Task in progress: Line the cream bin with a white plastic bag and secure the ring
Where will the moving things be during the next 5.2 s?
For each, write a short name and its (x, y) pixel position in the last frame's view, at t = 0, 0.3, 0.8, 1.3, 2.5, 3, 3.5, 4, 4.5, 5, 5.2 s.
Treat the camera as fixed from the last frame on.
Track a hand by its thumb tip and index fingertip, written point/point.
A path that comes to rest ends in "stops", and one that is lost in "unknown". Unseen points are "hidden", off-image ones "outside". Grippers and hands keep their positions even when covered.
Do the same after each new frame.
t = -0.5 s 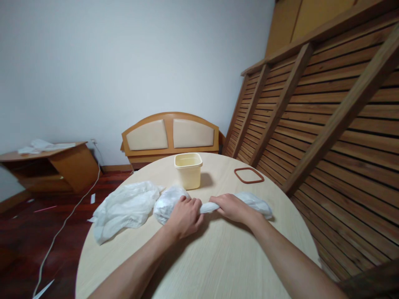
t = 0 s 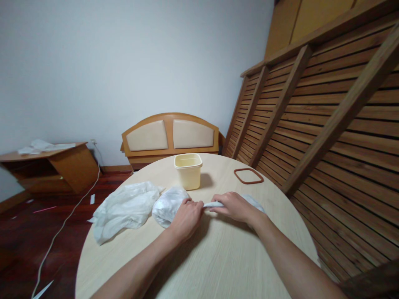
left hand: (200, 208)/(201, 213) (200, 197)/(197, 210) (196, 193)/(200, 204) (193, 194)/(197, 194) (190, 211)/(202, 201) (195, 208)/(200, 199) (197, 208)/(201, 192) (195, 208)/(206, 191) (196, 203)/(199, 196) (196, 203)/(197, 185) (197, 203)/(201, 190)
right hand: (212, 210)/(214, 209) (221, 197)/(215, 193) (214, 195)/(212, 194) (200, 210)/(195, 205) (205, 212)/(197, 211) (211, 198)/(204, 197) (202, 207)/(196, 193) (206, 206)/(202, 192) (208, 195)/(203, 194) (203, 200)/(200, 192) (203, 202)/(200, 197)

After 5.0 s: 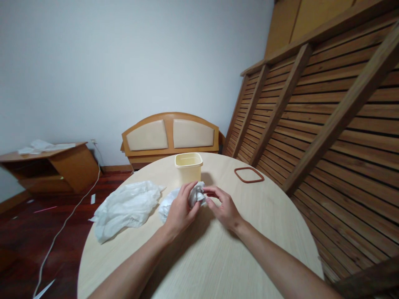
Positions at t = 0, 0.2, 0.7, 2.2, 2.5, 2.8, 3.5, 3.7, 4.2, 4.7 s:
left hand: (197, 201)/(198, 184) (197, 201)/(201, 188) (199, 203)/(202, 191) (198, 195)/(199, 193) (194, 196)/(196, 198) (200, 201)/(203, 196) (198, 205)/(201, 200) (198, 204)/(202, 200) (200, 200)/(202, 195) (196, 196)/(196, 196)
right hand: (204, 198)/(201, 190) (204, 200)/(201, 195) (205, 199)/(202, 200) (201, 198)/(201, 191) (202, 200)/(202, 190) (204, 198)/(205, 191) (202, 200)/(201, 194) (203, 199)/(202, 192) (206, 196)/(207, 195) (203, 197)/(200, 193)

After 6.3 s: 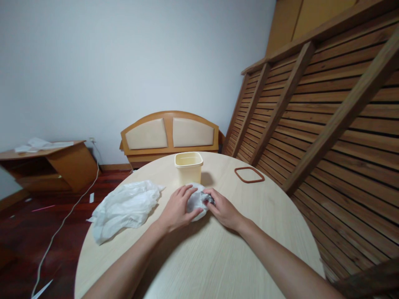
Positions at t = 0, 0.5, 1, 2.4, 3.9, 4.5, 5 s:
filled white plastic bag: (196, 202) (202, 204) (201, 205) (203, 209) (267, 194) stops
left hand: (201, 209)/(198, 190) (200, 207)/(195, 191) (200, 211)/(199, 195) (199, 217)/(203, 193) (202, 218)/(202, 205) (201, 217)/(202, 206) (167, 191)/(164, 183)
right hand: (204, 201)/(201, 196) (209, 197)/(208, 186) (201, 229)/(198, 188) (207, 229)/(198, 189) (247, 186)/(254, 180) (231, 187)/(233, 174) (213, 198)/(216, 187)

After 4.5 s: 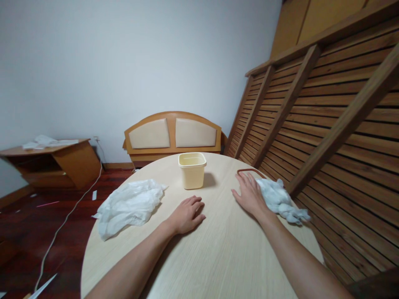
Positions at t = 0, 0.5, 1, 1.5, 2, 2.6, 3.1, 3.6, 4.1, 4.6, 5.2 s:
empty white plastic bag: (129, 206) (127, 205) (141, 207) (184, 220) (192, 217) (202, 219) (212, 208) (217, 205) (215, 208) (217, 214) (203, 198)
left hand: (204, 217)/(205, 206) (170, 190)/(168, 183) (180, 198)/(174, 192) (192, 197)/(191, 191) (186, 199)/(189, 193) (202, 206)/(203, 200) (192, 195)/(193, 190) (192, 196)/(193, 196) (198, 202)/(200, 203) (196, 201)/(201, 199) (180, 183)/(181, 179)
right hand: (234, 188)/(236, 176) (215, 198)/(218, 188) (218, 199)/(218, 190) (209, 216)/(203, 203) (215, 196)/(212, 193) (215, 198)/(210, 198) (226, 184)/(225, 186) (231, 181)/(229, 179) (222, 193)/(219, 183) (218, 204)/(214, 201) (230, 190)/(227, 190)

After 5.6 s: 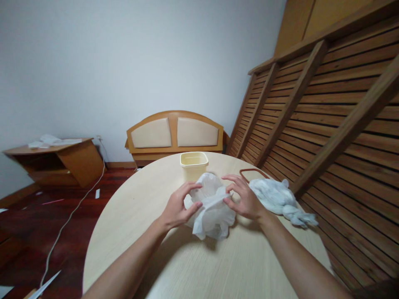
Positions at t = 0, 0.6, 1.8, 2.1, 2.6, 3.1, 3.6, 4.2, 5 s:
empty white plastic bag: (211, 206) (215, 218) (217, 199) (207, 208) (211, 207) (207, 212) (207, 218) (226, 213) (221, 200)
left hand: (202, 201)/(203, 189) (209, 209)/(211, 197) (199, 206)/(199, 196) (192, 199)/(180, 204) (198, 221)/(198, 196) (202, 221)/(201, 199) (198, 239)/(199, 198) (208, 241)/(204, 194) (185, 204)/(192, 196)
right hand: (224, 198)/(226, 196) (214, 205)/(208, 204) (242, 178)/(243, 174) (241, 179)/(242, 172) (255, 180)/(248, 173) (212, 226)/(205, 193) (210, 236)/(202, 196) (213, 212)/(208, 197) (232, 207)/(212, 186)

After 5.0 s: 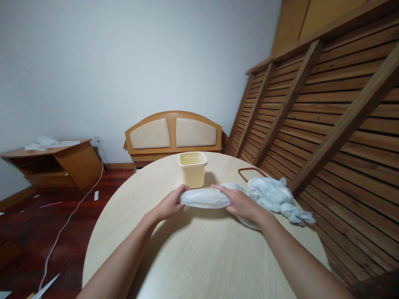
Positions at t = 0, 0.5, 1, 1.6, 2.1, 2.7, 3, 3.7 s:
empty white plastic bag: (219, 199) (223, 198) (226, 204) (234, 190) (238, 175) (237, 189) (245, 192) (231, 201)
cream plastic bin: (193, 169) (193, 169) (193, 169) (193, 168) (194, 170) (203, 177) (207, 180) (201, 175)
left hand: (184, 204)/(190, 196) (200, 211)/(200, 183) (191, 208)/(201, 195) (186, 168)/(185, 158) (190, 173)/(190, 174) (199, 195)/(201, 195) (201, 198)/(203, 197) (194, 192)/(198, 190)
right hand: (230, 206)/(211, 186) (228, 201)/(215, 182) (229, 209)/(216, 196) (233, 187)/(226, 179) (244, 177)/(242, 169) (235, 194)/(218, 183) (218, 192)/(206, 187) (208, 185)/(200, 169)

